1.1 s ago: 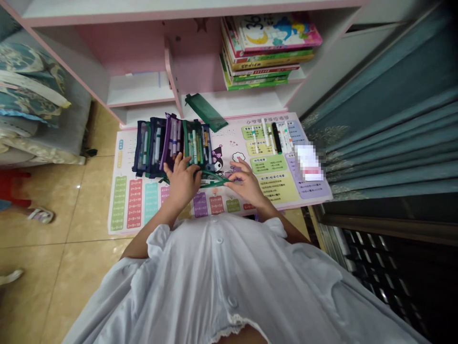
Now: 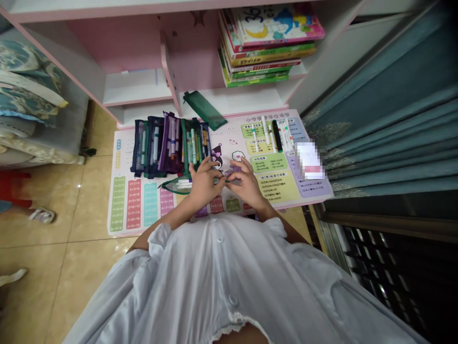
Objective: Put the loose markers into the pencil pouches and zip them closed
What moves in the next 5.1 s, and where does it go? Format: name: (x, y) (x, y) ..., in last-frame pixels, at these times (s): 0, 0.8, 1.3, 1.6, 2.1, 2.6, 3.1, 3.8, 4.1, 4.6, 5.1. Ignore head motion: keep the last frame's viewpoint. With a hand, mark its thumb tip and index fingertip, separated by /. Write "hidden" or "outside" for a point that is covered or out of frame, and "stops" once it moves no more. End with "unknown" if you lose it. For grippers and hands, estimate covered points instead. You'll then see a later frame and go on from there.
green mesh pencil pouch: (190, 185) (192, 185) (194, 183) (195, 184) (199, 182) (204, 181) stops
left hand: (223, 179)/(222, 182) (217, 179)/(218, 183) (214, 179)/(215, 182) (211, 179)/(212, 182) (208, 179)/(209, 182) (203, 179)/(203, 182) (196, 178)/(196, 182) (190, 180)/(190, 182) (188, 179)/(188, 182) (186, 179)/(186, 183) (184, 179)/(184, 183)
right hand: (224, 183)/(228, 184) (225, 182)/(229, 183) (227, 182)/(230, 182) (228, 182)/(230, 182) (229, 181)/(232, 181) (231, 181)/(233, 180) (232, 180)/(235, 180) stops

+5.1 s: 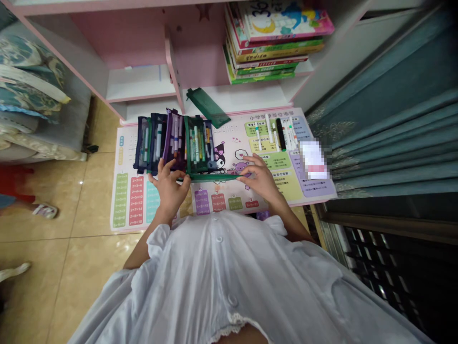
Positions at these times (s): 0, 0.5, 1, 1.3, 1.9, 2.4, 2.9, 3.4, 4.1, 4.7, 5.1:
green mesh pencil pouch: (210, 178) (209, 177) (209, 177) (209, 177) (208, 177) (215, 178) (177, 133) (181, 138) stops
green mesh pencil pouch: (209, 107) (209, 107) (209, 107) (209, 107) (209, 107) (209, 107) (209, 107) (209, 107) (211, 105) (230, 148) (227, 175)
left hand: (186, 176)/(186, 180) (180, 176)/(180, 180) (175, 176)/(175, 180) (173, 176)/(173, 180) (171, 177)/(172, 180) (200, 182)/(198, 185) (171, 144)/(173, 152) (173, 148)/(172, 149) (177, 148)/(171, 146) (185, 161)/(176, 145) (191, 179)/(187, 180)
right hand: (238, 178)/(240, 177) (239, 177)/(242, 176) (240, 176)/(244, 175) (240, 176)/(244, 175) (240, 176)/(242, 175) (240, 169)/(241, 169) (232, 155)/(234, 153) (220, 138)/(221, 130) (227, 125)/(223, 126) (268, 151)/(261, 151) (264, 169)/(257, 170)

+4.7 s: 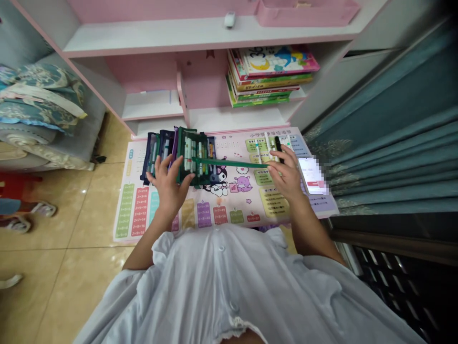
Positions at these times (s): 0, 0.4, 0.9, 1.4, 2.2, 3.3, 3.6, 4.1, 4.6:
green mesh pencil pouch: (233, 163) (229, 188) (225, 193) (228, 194) (231, 193) (229, 194) (228, 194) (226, 194) (222, 194)
left hand: (190, 174)/(183, 159) (195, 191)/(191, 192) (194, 201)/(195, 200) (196, 201)/(197, 199) (196, 201)/(198, 201) (196, 201)/(197, 201) (196, 201)/(196, 201) stops
right hand: (268, 167)/(262, 166) (265, 184)/(259, 184) (257, 184)/(252, 185) (203, 205)/(207, 201) (202, 198)/(204, 202) (210, 197)/(212, 201) (213, 195)/(215, 201) (216, 195)/(219, 200) (221, 193)/(223, 199)

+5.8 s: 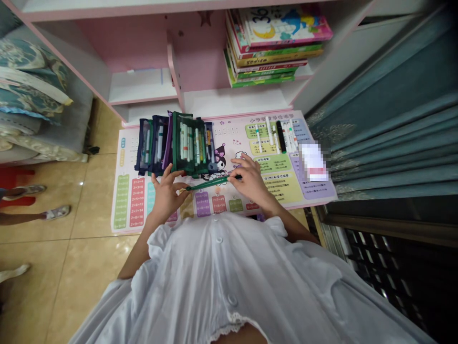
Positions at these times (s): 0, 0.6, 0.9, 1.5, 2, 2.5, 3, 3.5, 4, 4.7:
green mesh pencil pouch: (218, 181) (218, 180) (218, 179) (218, 179) (219, 178) (219, 178) (230, 172) (229, 177) stops
left hand: (188, 190)/(189, 190) (186, 190)/(188, 191) (186, 190)/(186, 191) (185, 189)/(186, 190) (185, 190)/(186, 190) (186, 190)/(186, 191) (208, 195)/(205, 195) (216, 180)/(212, 179) (216, 177)/(211, 182) (215, 175)/(214, 182)
right hand: (229, 178)/(231, 183) (234, 177)/(236, 182) (239, 176)/(241, 180) (246, 173)/(247, 177) (250, 171)/(251, 175) (251, 169)/(253, 171) (230, 175)/(233, 184) (233, 174)/(237, 182) (227, 179)/(232, 185) (255, 144)/(258, 145)

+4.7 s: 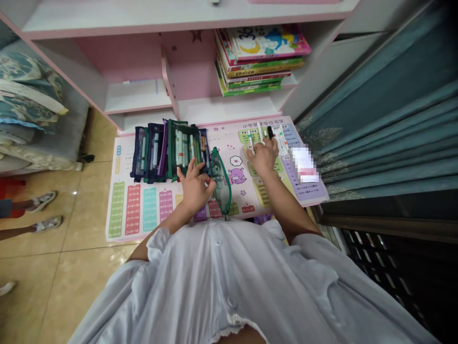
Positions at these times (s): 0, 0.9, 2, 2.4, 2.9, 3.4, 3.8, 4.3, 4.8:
white marker with teal band: (251, 143) (224, 160) (216, 176) hidden hidden hidden hidden hidden hidden
white marker: (260, 133) (260, 133) (260, 133) (261, 132) (254, 138) (223, 166) (214, 176) (211, 175) (213, 181)
right hand: (249, 149)/(251, 150) (231, 176)/(232, 181) (247, 156)/(248, 156) (260, 143)/(265, 143) (253, 152)/(253, 154) (230, 186)/(233, 192) (217, 191)/(218, 194) (214, 187)/(217, 189) (268, 145)/(266, 148)

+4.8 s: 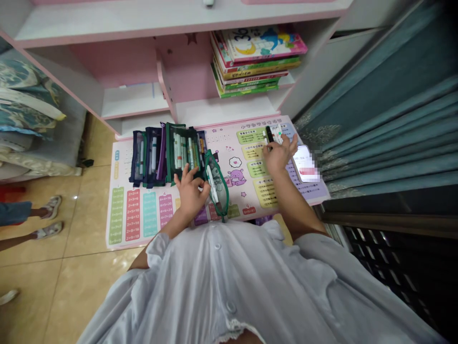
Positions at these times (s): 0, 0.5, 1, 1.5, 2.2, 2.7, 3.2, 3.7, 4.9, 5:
white marker: (266, 138) (263, 141) (226, 164) (211, 175) (212, 180) (212, 180) (212, 180) (212, 181) hidden hidden
black marker: (270, 136) (270, 136) (270, 136) (270, 136) (270, 136) (270, 136) (273, 136) (256, 138) (215, 175) (216, 179)
right hand: (267, 146)/(265, 148) (263, 151)/(264, 151) (231, 177)/(233, 183) (214, 189)/(216, 191) (230, 167)/(231, 171) (271, 148)/(276, 145) (271, 148)/(276, 147) (253, 156)/(255, 160) (215, 192)/(218, 191) (220, 183)/(223, 185)

